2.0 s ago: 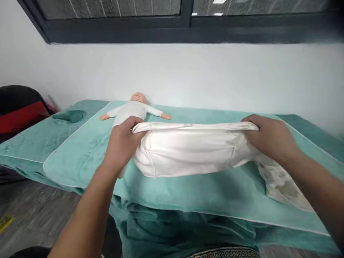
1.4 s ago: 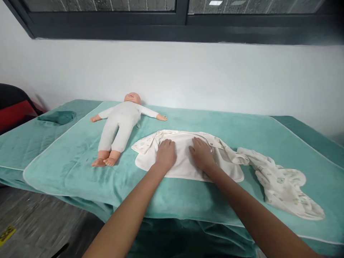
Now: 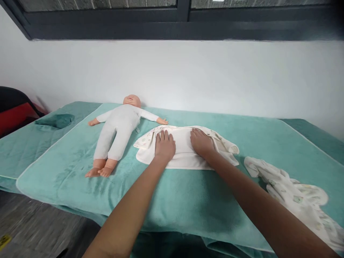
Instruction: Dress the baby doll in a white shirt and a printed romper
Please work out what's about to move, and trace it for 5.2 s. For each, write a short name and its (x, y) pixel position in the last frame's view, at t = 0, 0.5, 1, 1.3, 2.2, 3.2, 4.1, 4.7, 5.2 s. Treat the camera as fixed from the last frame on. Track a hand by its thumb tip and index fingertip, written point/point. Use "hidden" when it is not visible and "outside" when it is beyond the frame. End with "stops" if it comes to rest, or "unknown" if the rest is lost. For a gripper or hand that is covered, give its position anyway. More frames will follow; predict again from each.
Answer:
left hand: (174, 142)/(171, 135) (165, 160)/(170, 152) (144, 165)/(150, 156) (141, 164)/(149, 159) (135, 167)/(141, 158) (147, 163)/(146, 166) (221, 173)/(220, 161) (222, 165)/(220, 166) (223, 166)/(221, 167)
right hand: (193, 137)/(190, 133) (188, 156)/(185, 148) (198, 171)/(197, 170) (203, 174)/(201, 175) (161, 171)/(159, 172) (173, 168)/(169, 157) (235, 134)/(236, 128) (232, 141)/(239, 140) (237, 131)/(243, 130)

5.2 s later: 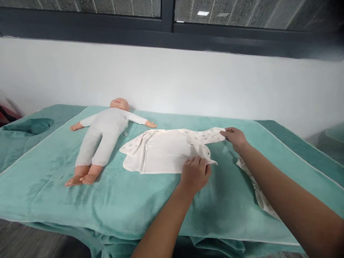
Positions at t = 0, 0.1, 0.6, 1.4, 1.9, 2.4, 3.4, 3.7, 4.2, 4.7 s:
white baby shirt: (168, 150) (168, 150) (168, 151) (168, 151) (168, 151) (169, 151) (157, 157) (152, 158) (154, 157) (159, 150)
left hand: (208, 166)/(205, 167) (209, 167)/(207, 167) (216, 171)/(208, 174) (212, 169)/(211, 168) (213, 172)/(213, 168) (216, 177)/(212, 175) (190, 179)/(193, 175) (145, 174)/(143, 164) stops
right hand: (220, 133)/(225, 132) (222, 130)/(226, 130) (218, 134)/(220, 133) (198, 143)/(198, 142) (204, 136)/(203, 135) (188, 131)/(188, 133) (153, 140)/(149, 136) (149, 134)/(147, 135) (146, 132)/(147, 134) (147, 139)/(145, 134)

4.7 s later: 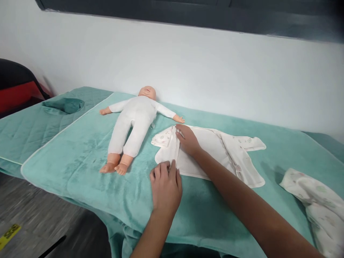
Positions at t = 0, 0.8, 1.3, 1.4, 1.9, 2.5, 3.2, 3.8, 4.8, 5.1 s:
white baby shirt: (210, 150) (213, 151) (212, 152) (212, 152) (212, 154) (211, 154) (190, 152) stops
baby doll: (137, 116) (137, 116) (137, 116) (137, 116) (137, 116) (137, 116) (137, 116) (137, 101) (217, 144) (211, 148)
left hand: (176, 172)/(175, 162) (177, 173)/(177, 164) (176, 173)/(177, 165) (176, 173)/(177, 166) (175, 175)/(177, 166) (175, 175)/(177, 166) (126, 162)/(121, 153) (132, 162)/(127, 156) (222, 223)/(218, 208) (186, 151)/(184, 149)
right hand: (178, 133)/(175, 127) (175, 140)/(170, 141) (166, 148)/(162, 135) (165, 149)/(161, 135) (159, 144)/(156, 136) (160, 140)/(157, 144) (152, 101)/(158, 102) unknown

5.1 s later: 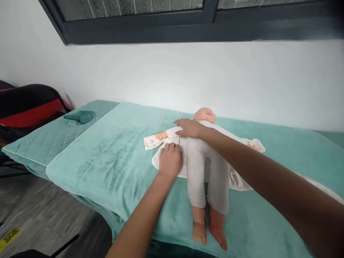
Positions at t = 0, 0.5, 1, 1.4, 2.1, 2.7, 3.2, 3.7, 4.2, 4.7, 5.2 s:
white baby shirt: (182, 156) (179, 155) (179, 155) (180, 157) (180, 154) (183, 148) (178, 143) (188, 141) (187, 146) (183, 148) (219, 160)
baby doll: (205, 150) (204, 151) (208, 149) (208, 148) (201, 148) (196, 148) (197, 148) (197, 148) (195, 149) (195, 149) (201, 151)
left hand: (180, 154)/(179, 152) (166, 136)/(167, 138) (170, 135)/(171, 138) (179, 140)/(179, 141) (177, 136)/(178, 137) (184, 132)/(186, 133) (174, 154)/(172, 159) (208, 167)/(213, 164) (171, 171)/(174, 164) (169, 176)/(172, 176) (208, 143)/(215, 141)
right hand: (177, 132)/(175, 123) (174, 130)/(175, 129) (176, 134)/(179, 134) (179, 129)/(177, 127) unknown

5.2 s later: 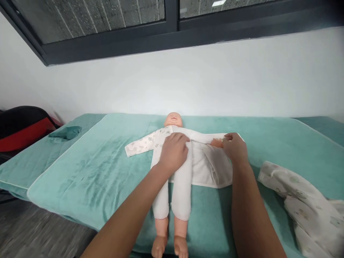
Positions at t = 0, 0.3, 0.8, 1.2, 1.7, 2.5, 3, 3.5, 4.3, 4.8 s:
white baby shirt: (202, 161) (206, 162) (199, 160) (203, 155) (181, 145) (167, 151) (167, 151) (170, 151) (171, 145) (173, 143)
baby doll: (174, 156) (173, 153) (168, 152) (170, 152) (171, 154) (169, 157) (169, 157) (169, 157) (169, 151) (161, 152)
left hand: (183, 147)/(190, 144) (206, 140)/(209, 137) (192, 136)/(197, 134) (200, 135)/(198, 124) (174, 125)/(178, 125) (152, 153)/(153, 152) (135, 154)/(139, 150) (128, 153)/(130, 154) (161, 146)/(162, 141) (158, 144)/(159, 142)
right hand: (225, 140)/(224, 138) (226, 142)/(225, 136) (218, 137)/(217, 140) (216, 129)/(209, 129) (186, 157)/(177, 143) (177, 148)/(181, 148) (177, 146)/(183, 152) (196, 143)/(197, 150) (187, 144)/(190, 145) (196, 152)/(195, 149)

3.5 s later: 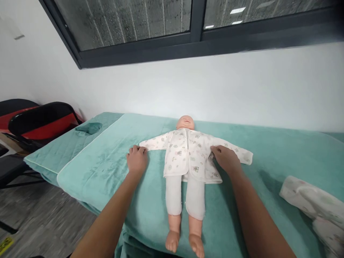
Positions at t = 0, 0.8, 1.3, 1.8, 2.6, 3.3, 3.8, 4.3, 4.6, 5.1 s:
white baby shirt: (187, 153) (190, 146) (192, 144) (188, 147) (196, 240) stops
baby doll: (186, 158) (189, 151) (185, 151) stops
printed romper: (320, 209) (320, 209) (320, 209) outside (155, 231) hidden hidden hidden hidden hidden
left hand: (145, 151)/(146, 151) (178, 147)/(179, 142) (175, 144)/(175, 143) (166, 147)/(169, 149) (158, 184)/(162, 171) (64, 163)/(55, 176) (125, 207)/(124, 171) (161, 182)/(157, 184) (144, 159)/(140, 167) (165, 188)/(169, 167)
right hand: (212, 147)/(213, 155) (204, 147)/(206, 149) (213, 156)/(211, 154) outside (199, 185)/(198, 179) (140, 230)/(129, 225) (160, 179)/(166, 182) unknown

